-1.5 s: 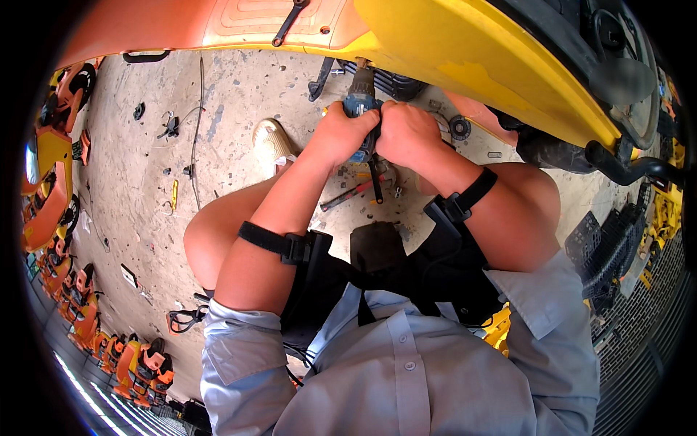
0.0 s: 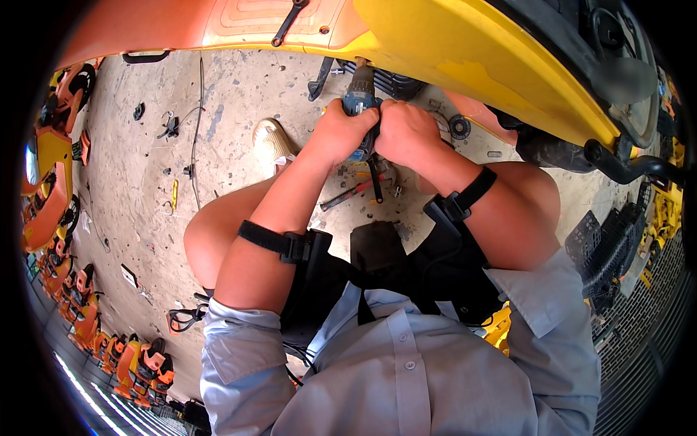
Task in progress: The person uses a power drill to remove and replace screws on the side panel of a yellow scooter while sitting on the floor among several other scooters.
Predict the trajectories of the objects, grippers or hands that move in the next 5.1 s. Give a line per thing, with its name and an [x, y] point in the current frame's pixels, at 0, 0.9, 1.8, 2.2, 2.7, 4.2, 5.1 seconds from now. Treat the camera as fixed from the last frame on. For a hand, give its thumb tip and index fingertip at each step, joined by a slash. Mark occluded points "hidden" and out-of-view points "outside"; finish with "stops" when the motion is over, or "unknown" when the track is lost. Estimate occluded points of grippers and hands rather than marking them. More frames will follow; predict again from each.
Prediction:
blue cordless power drill: [360, 104] [360, 103] [363, 129] [379, 124] [390, 122] [396, 120] [401, 120]
left hand: [375, 110]/[356, 110] [375, 109]/[356, 109] [322, 91]/[325, 88] [351, 67]/[361, 69] [364, 63]/[377, 71] stops
right hand: [386, 135]/[390, 119] [386, 134]/[390, 117] [397, 141]/[396, 127] [410, 138]/[408, 122] [401, 136]/[410, 121] [405, 134]/[415, 120] [430, 120]/[422, 109]

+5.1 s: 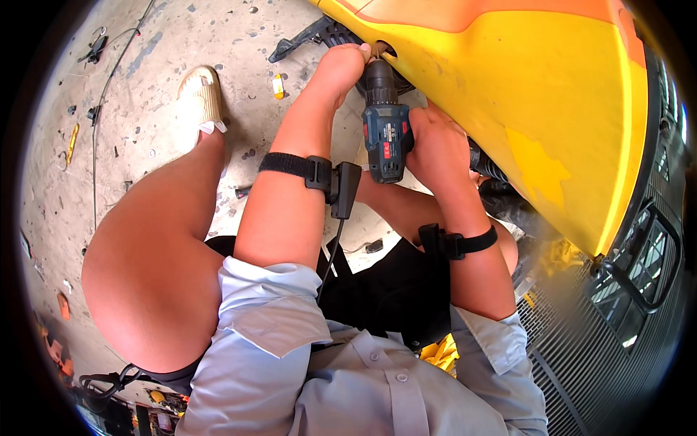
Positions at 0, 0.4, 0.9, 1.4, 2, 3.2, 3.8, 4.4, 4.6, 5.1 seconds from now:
left hand: [369, 42]/[373, 60] [369, 42]/[375, 58] [368, 44]/[374, 57] [368, 45]/[370, 60] [364, 43]/[363, 58] [360, 52]/[365, 63] [373, 50]/[381, 63] [375, 58]/[378, 73] stops

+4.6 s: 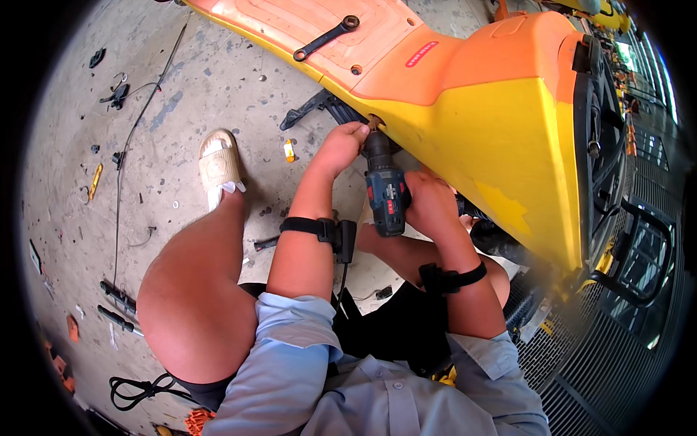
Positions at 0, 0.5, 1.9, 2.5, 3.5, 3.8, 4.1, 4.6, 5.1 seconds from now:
right hand: [411, 202]/[410, 190] [410, 202]/[409, 192] [396, 203]/[403, 189] [398, 204]/[405, 189] [397, 207]/[405, 194] [399, 207]/[405, 192] [398, 207]/[404, 192] [394, 206]/[401, 193] [392, 211]/[403, 197]

